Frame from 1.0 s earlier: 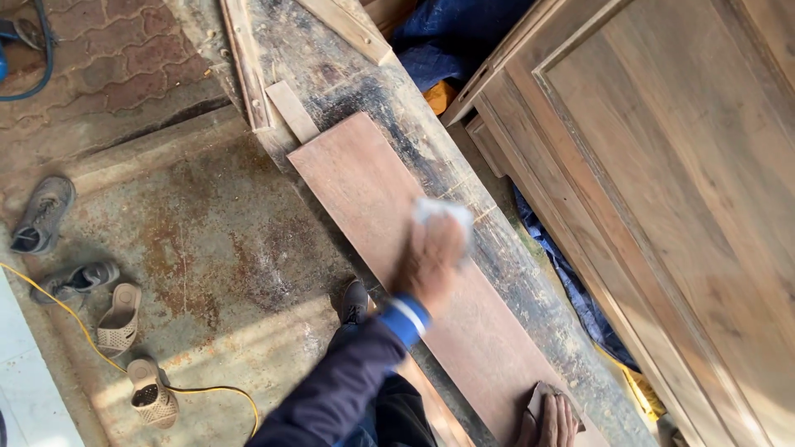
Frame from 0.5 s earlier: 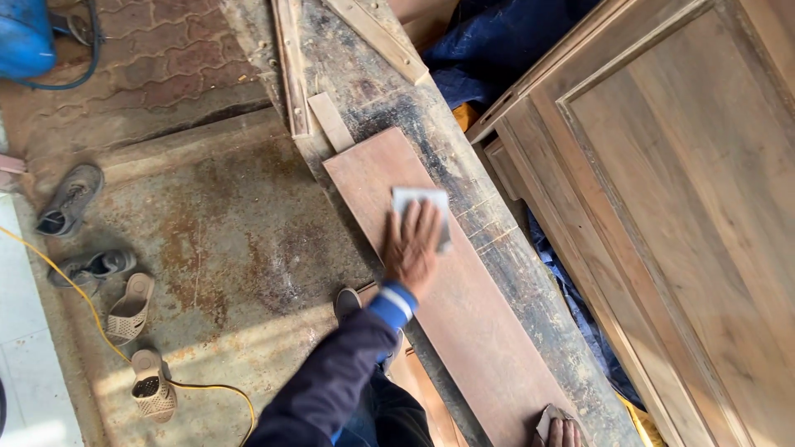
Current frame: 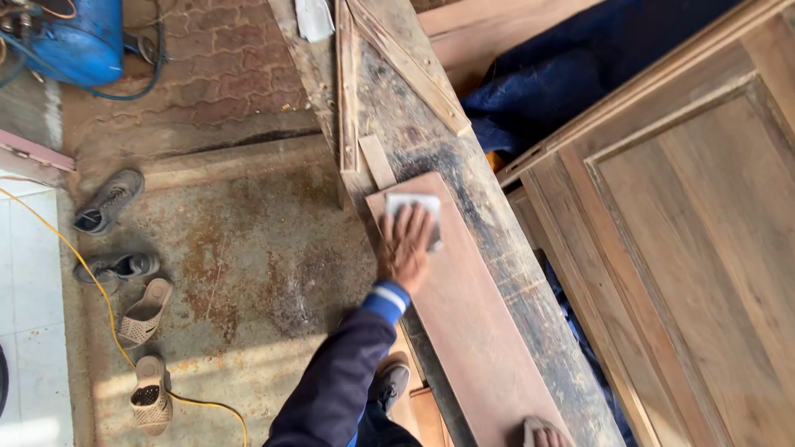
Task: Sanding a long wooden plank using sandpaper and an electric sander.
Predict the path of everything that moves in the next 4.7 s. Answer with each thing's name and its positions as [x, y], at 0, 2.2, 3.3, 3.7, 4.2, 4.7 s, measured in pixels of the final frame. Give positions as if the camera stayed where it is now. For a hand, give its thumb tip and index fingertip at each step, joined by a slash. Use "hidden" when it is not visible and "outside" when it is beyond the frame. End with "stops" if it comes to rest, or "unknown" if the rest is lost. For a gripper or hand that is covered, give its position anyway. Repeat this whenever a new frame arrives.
light gray sandpaper sheet: [414, 217] hidden [445, 208] [445, 176] [435, 159] [434, 158]
brown sandpaper piece: [544, 433] [382, 186] [542, 397] [543, 403] [434, 249] [428, 235]
left hand: [429, 240]/[436, 218] [433, 362]/[445, 338] [450, 242]/[466, 215] [447, 206]/[457, 184] [435, 191]/[451, 159] [434, 189]/[451, 156]
right hand: [530, 441]/[538, 427] [379, 209]/[376, 185] [518, 393]/[538, 384] [519, 400]/[538, 391] [419, 272]/[429, 242] [411, 259]/[424, 228]

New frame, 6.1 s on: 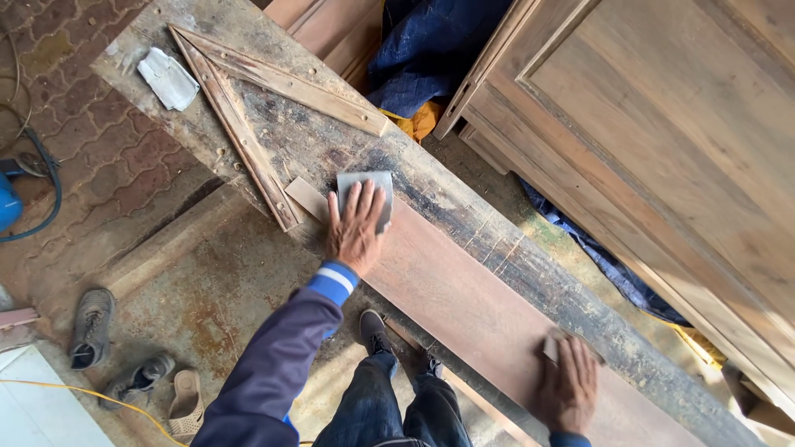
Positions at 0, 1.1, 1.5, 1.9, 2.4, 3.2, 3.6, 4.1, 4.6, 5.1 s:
light gray sandpaper sheet: [365, 197] [510, 323] [492, 320] [493, 322] [491, 320] [490, 319] [490, 318] [488, 321] [572, 385] [627, 404]
brown sandpaper piece: [571, 349] [604, 383] [646, 421] [686, 446] [618, 389] outside outside [567, 402] outside outside
left hand: [389, 230]/[387, 192] [516, 359]/[527, 318] [511, 343]/[508, 310] [511, 344]/[509, 312] [510, 347]/[507, 313] [510, 347]/[507, 311] [507, 348]/[506, 312] [507, 348]/[506, 313] [564, 405]/[583, 377] [619, 427]/[637, 393]
right hand: [545, 358]/[556, 338] [587, 399]/[598, 377] [620, 430]/[641, 412] outside/[663, 427] [599, 405]/[613, 383] outside outside [556, 420]/[567, 396] outside outside

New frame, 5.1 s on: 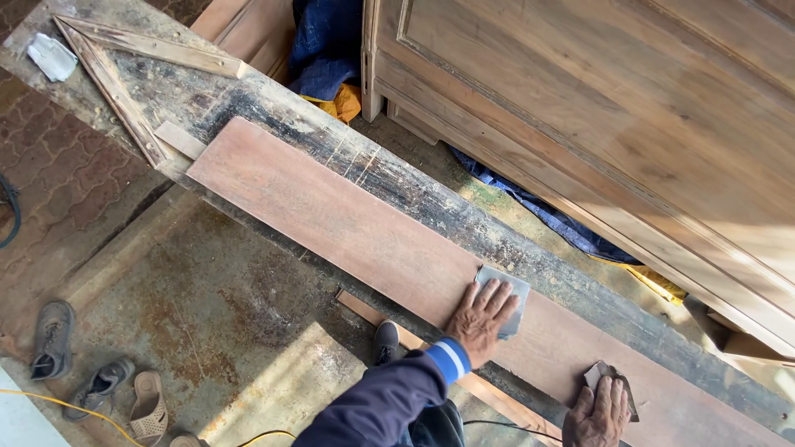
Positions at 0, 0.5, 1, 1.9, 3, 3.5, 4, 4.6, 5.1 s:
light gray sandpaper sheet: [501, 298] [403, 233] [375, 237] [570, 356] [527, 321] [596, 369] [621, 410] outside outside
brown sandpaper piece: [610, 389] [601, 382] [646, 424] [690, 432] outside outside outside outside outside
left hand: [497, 323]/[507, 284] [418, 259]/[422, 227] [408, 266]/[403, 233] [573, 387]/[586, 350] [554, 350]/[551, 318] [602, 409]/[629, 380] outside/[646, 419] outside outside
right hand: [588, 390]/[605, 381] [577, 386]/[595, 372] [616, 410]/[634, 404] [665, 438]/[682, 422] outside/[729, 446] outside outside outside outside

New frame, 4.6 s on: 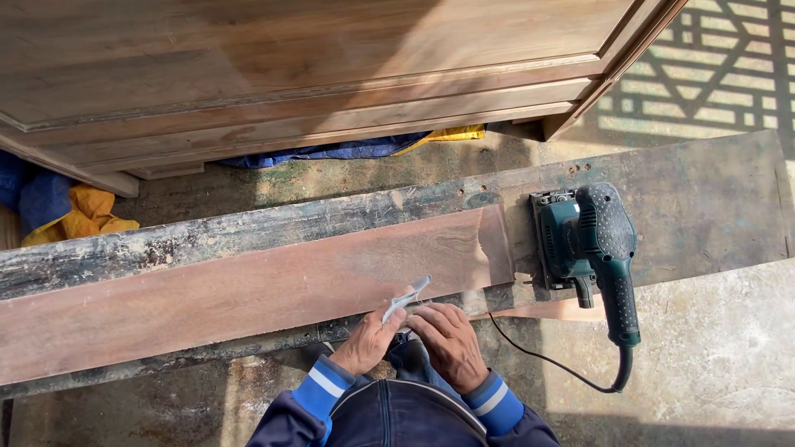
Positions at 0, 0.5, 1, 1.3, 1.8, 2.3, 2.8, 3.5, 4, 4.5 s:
light gray sandpaper sheet: [405, 298] [377, 318] [327, 315] [272, 267] [413, 157] [402, 167] [289, 162] [293, 161] [424, 145] [513, 154]
brown sandpaper piece: [412, 313] [388, 314] [336, 309] [281, 261] hidden hidden hidden hidden hidden hidden
teal electric sander: [583, 236] [583, 236] [585, 237] [540, 241] [469, 228] [420, 222] [336, 221] [334, 223] [438, 206] [514, 205]
left hand: [394, 309]/[399, 287] [383, 328]/[384, 319] [329, 323]/[331, 311] [283, 277]/[283, 260] [417, 180]/[413, 154] [414, 185]/[406, 160] [297, 181]/[292, 162] [303, 178]/[295, 156] [430, 169]/[424, 144] [515, 173]/[514, 147]
right hand: [426, 329]/[415, 312] [555, 281]/[601, 258] [581, 286]/[593, 287] [556, 292]/[568, 287] [497, 258]/[506, 239] [446, 246]/[449, 225] [350, 243]/[355, 221] [347, 242]/[348, 222] [463, 229]/[468, 210] [543, 233]/[553, 215]

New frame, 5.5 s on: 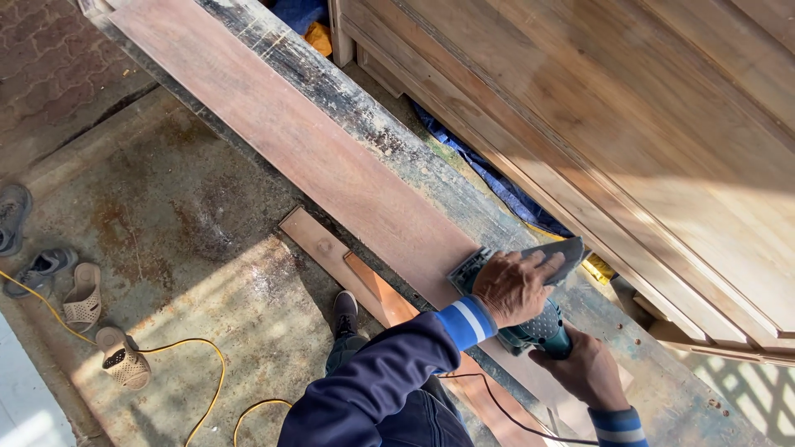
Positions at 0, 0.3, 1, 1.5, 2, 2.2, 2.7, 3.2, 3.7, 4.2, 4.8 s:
light gray sandpaper sheet: [554, 260] [496, 193] [394, 111] [430, 177] [581, 302] [629, 350] [638, 380] [561, 323] [467, 255] [384, 208] [316, 144]
teal electric sander: [519, 310] [463, 257] [373, 184] [407, 245] [538, 347] [581, 383] [593, 414] [526, 368] [446, 318] [376, 278] [319, 221]
left hand: [550, 288]/[557, 253] [492, 216]/[495, 193] [391, 125]/[395, 111] [428, 193]/[430, 175] [572, 330]/[584, 296] [620, 376]/[634, 343] [627, 410]/[644, 373] [557, 358]/[565, 316] [463, 288]/[466, 252] [384, 229]/[389, 208] [315, 164]/[321, 144]
right hand: [531, 353]/[546, 338] [479, 297]/[493, 286] [388, 222]/[405, 212] [426, 283]/[442, 269] [547, 394]/[560, 379] [588, 438]/[601, 427] outside/[616, 446] [542, 413]/[555, 390] [467, 360]/[482, 341] [403, 316]/[418, 297] [346, 259]/[363, 240]

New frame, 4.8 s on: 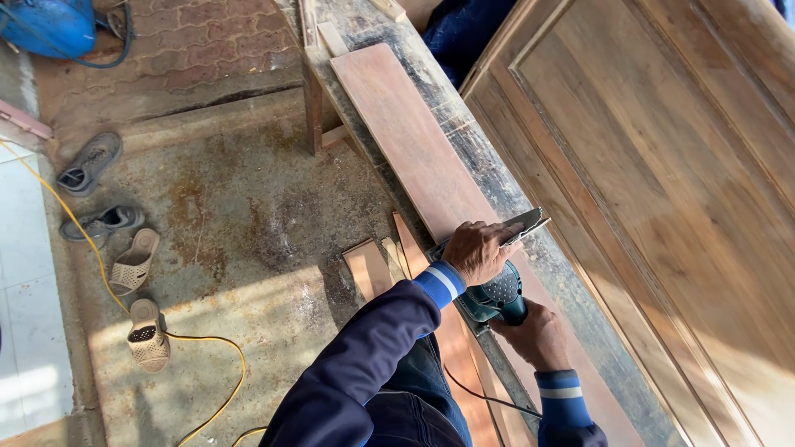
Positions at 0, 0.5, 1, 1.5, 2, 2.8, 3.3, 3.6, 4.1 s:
light gray sandpaper sheet: [522, 226] [516, 191] [485, 118] [455, 48] outside [484, 52] [559, 161] [574, 204] [545, 166]
teal electric sander: [484, 284] [480, 252] [452, 174] [422, 99] [387, 31] [439, 97] [505, 198] [519, 243] [493, 208]
left hand: [518, 243]/[523, 226] [514, 205]/[518, 190] [477, 136]/[483, 117] [449, 59]/[455, 49] outside [478, 55]/[482, 58] [546, 174]/[561, 160] [559, 216]/[580, 201] [528, 184]/[548, 164]
right hand: [493, 324]/[507, 310] [489, 290]/[504, 281] [460, 213]/[476, 209] [429, 139]/[445, 135] [387, 67]/[403, 67] [434, 127]/[449, 131] [497, 234]/[505, 242] [505, 291]/[516, 302] [481, 254]/[494, 260]

